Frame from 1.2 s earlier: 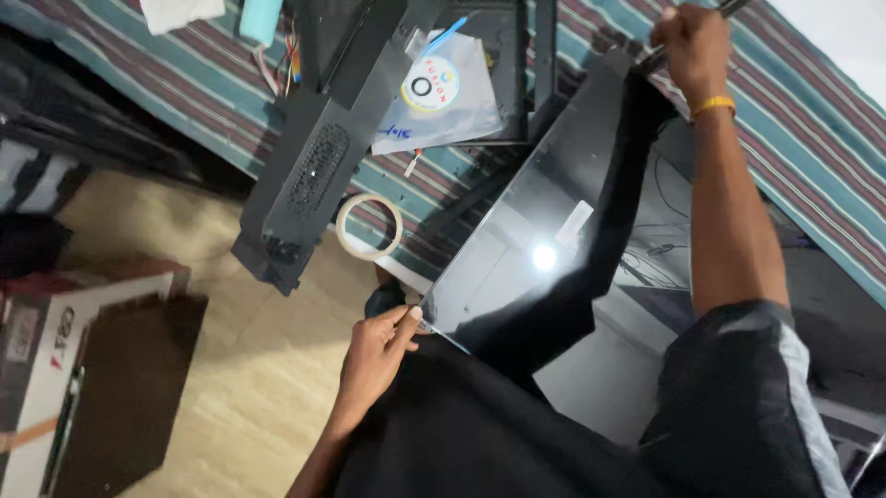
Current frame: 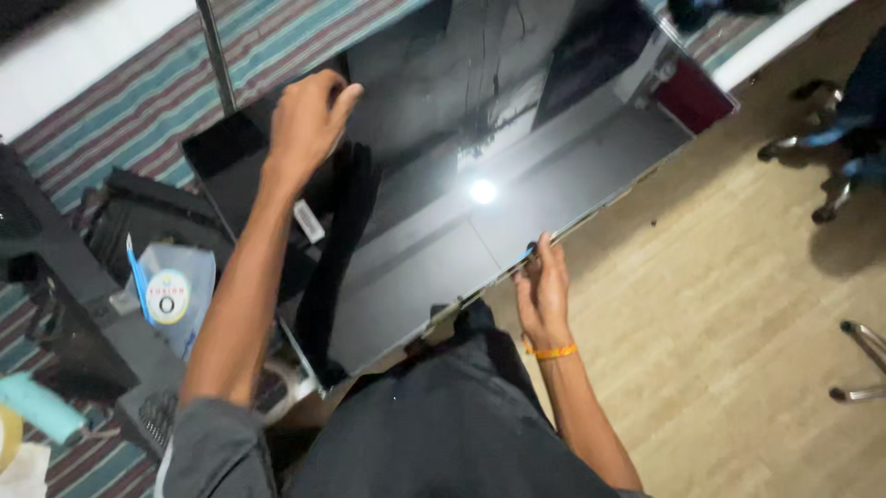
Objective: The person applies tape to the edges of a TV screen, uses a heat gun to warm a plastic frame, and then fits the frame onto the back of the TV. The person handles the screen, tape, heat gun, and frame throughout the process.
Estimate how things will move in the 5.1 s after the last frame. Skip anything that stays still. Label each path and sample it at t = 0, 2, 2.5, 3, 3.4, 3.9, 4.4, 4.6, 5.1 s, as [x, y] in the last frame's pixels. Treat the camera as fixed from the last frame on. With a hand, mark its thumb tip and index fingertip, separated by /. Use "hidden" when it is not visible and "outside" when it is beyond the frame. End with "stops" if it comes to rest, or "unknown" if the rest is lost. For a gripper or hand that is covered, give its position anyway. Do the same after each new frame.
flat TV screen panel: [450, 187] [470, 71] [442, 114] [421, 126] [413, 93] [400, 83] stops
roll of clear tape: [277, 390] [277, 390] [277, 390] [277, 390] [277, 390] [226, 351] [215, 348] [256, 348] [353, 305]
left hand: [357, 89]/[341, 86] [215, 230]/[236, 196] [440, 246]/[451, 241] [468, 196]/[472, 217] [466, 199]/[487, 201] [260, 341]/[246, 348] [246, 346]/[234, 350] [276, 369]/[266, 369] [347, 351]/[324, 349]
right hand: [546, 239]/[538, 234] outside outside [331, 24]/outside [327, 23]/outside [343, 24]/outside [379, 231]/[352, 216] [364, 314]/[328, 296] [392, 331]/[369, 325]

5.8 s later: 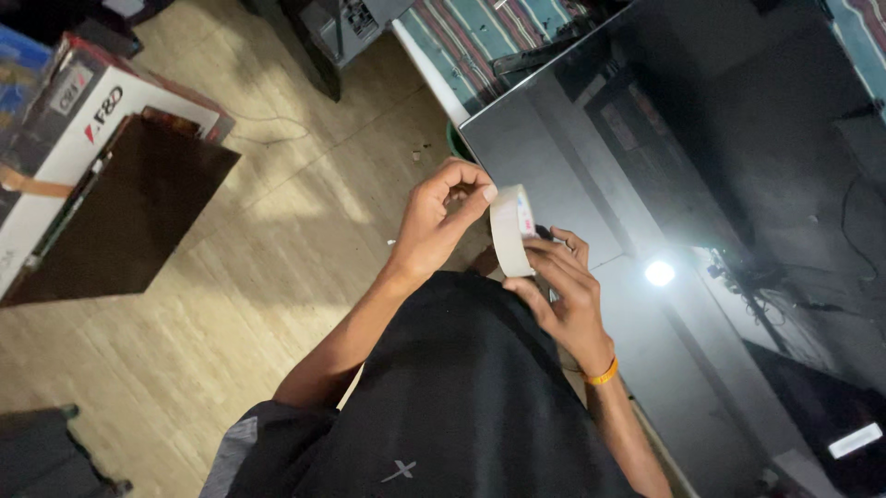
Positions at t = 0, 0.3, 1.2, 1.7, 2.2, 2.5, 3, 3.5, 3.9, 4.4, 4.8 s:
roll of clear tape: [514, 230] [522, 267] [521, 224] [523, 222] [520, 219] [520, 216] [516, 206] [519, 206] [516, 207] [514, 208] [546, 249]
left hand: [492, 193]/[490, 191] [476, 188]/[476, 190] [465, 139]/[463, 138] [468, 138]/[466, 141] [470, 137]/[460, 128] [471, 128]/[469, 125] [499, 158]/[469, 122] [480, 137]/[472, 130] [475, 129]/[472, 129] [496, 169]/[488, 175] [494, 169]/[489, 175]
right hand: [504, 285]/[518, 260] [517, 291]/[530, 258] [504, 242]/[529, 199] [508, 237]/[531, 193] [509, 229]/[530, 182] [509, 224]/[529, 176] [508, 220]/[528, 173] [508, 221]/[530, 173] [504, 222]/[525, 174] [503, 235]/[531, 185] [535, 278]/[561, 255]

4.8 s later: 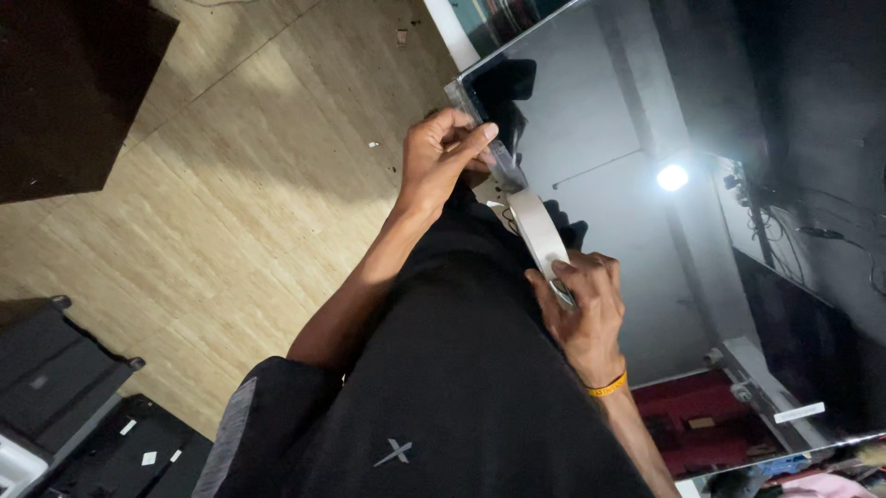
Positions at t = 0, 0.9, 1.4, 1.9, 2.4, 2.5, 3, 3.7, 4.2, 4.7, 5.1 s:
roll of clear tape: [540, 242] [529, 236] [525, 234] [524, 231] [558, 302] [553, 303] [561, 302] [562, 298] [560, 301] [558, 297] [585, 354]
left hand: [491, 129]/[484, 134] [519, 167]/[490, 133] [488, 116]/[484, 141] [516, 169]/[504, 181] [512, 162]/[503, 173] [510, 162]/[504, 172] [514, 163]/[506, 172] [549, 236]/[504, 171] [508, 161]/[505, 182] [549, 232]/[533, 235] [543, 226]/[535, 229]
right hand: [523, 277]/[556, 265] [513, 270]/[529, 235] [509, 270]/[528, 239] [513, 279]/[530, 241] [542, 330]/[567, 304] [541, 327]/[561, 296] [540, 312]/[557, 273] [542, 306]/[561, 269] [541, 306]/[560, 272] [529, 314]/[559, 271] [564, 378]/[601, 357]

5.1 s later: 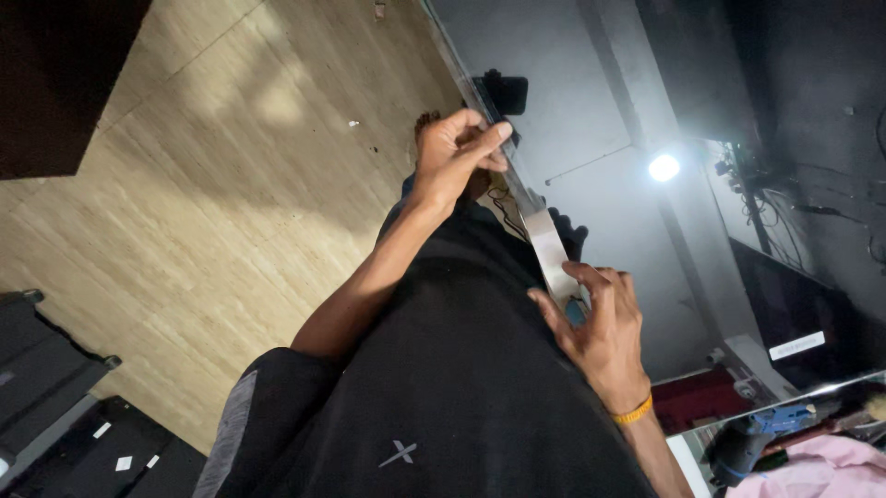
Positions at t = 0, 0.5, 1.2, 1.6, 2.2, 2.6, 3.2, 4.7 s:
roll of clear tape: [554, 260] [551, 251] [548, 243] [551, 245] [556, 247] [596, 322] [592, 317] [585, 313]
left hand: [506, 128]/[498, 136] [506, 126]/[496, 136] [541, 192]/[493, 133] [500, 127]/[497, 143] [539, 185]/[535, 189] [534, 176]/[527, 183] [532, 175]/[522, 188] [566, 257]/[556, 258]
right hand: [534, 293]/[571, 258] [532, 275]/[554, 230] [529, 259]/[548, 217] [531, 256]/[551, 216] [539, 268]/[570, 221] [584, 348]/[618, 338] [577, 334]/[593, 309] [564, 326]/[589, 290]

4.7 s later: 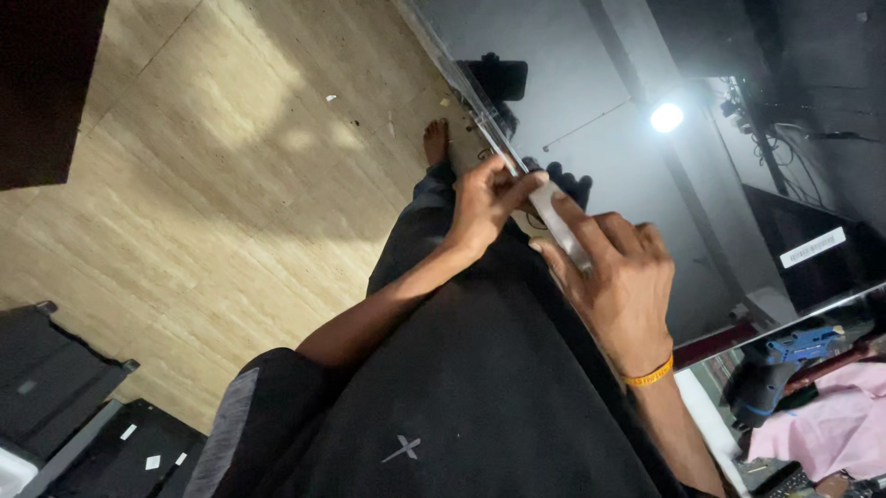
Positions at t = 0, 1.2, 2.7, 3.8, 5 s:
roll of clear tape: [559, 227] [600, 296] [596, 291] [634, 332] [636, 358]
left hand: [541, 179]/[531, 182] [534, 159]/[525, 167] [574, 219]/[513, 164] [576, 224]/[568, 229] [571, 230]/[556, 244]
right hand: [538, 246]/[560, 199] [587, 321]/[588, 277] [582, 312]/[582, 268] [610, 355]/[636, 306] [620, 377]/[630, 343]

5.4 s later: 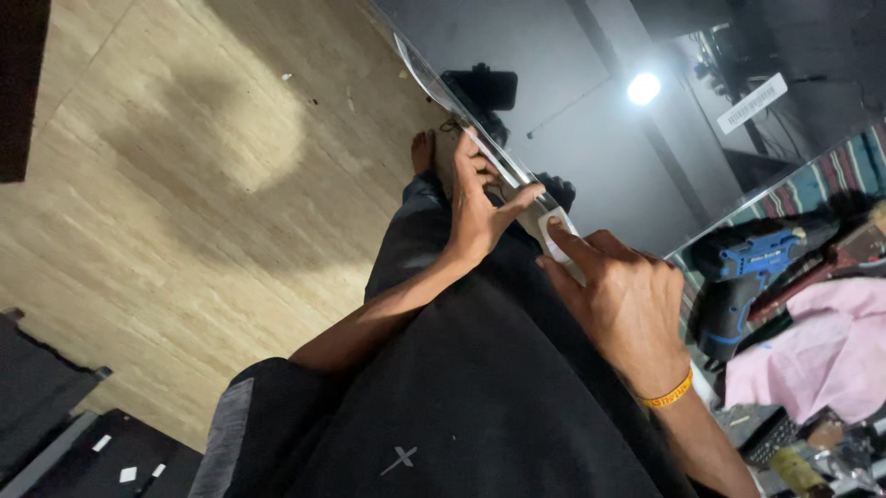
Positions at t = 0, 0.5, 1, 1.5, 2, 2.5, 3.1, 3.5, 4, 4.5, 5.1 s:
roll of clear tape: [561, 243] [574, 243] [583, 248] [647, 323] [642, 315] [639, 313] [639, 309] [638, 303] [638, 309] [635, 302] [635, 296]
left hand: [537, 184]/[479, 127] [483, 110]/[484, 132] [542, 176]/[533, 187] [541, 179]/[532, 187] [543, 178]/[533, 192] [543, 179]/[535, 190] [565, 203]/[527, 181] [621, 264]/[586, 240] [596, 257]/[596, 257] [605, 284]/[602, 266] [602, 279]/[591, 244]
right hand: [543, 263]/[553, 225] [557, 261]/[564, 220] [568, 273]/[577, 221] [638, 349]/[650, 325] [632, 334]/[639, 308] [627, 326]/[633, 298] [625, 323]/[630, 294] [627, 320]/[632, 291] [625, 323]/[631, 293] [615, 328]/[632, 296] [615, 312]/[646, 274]

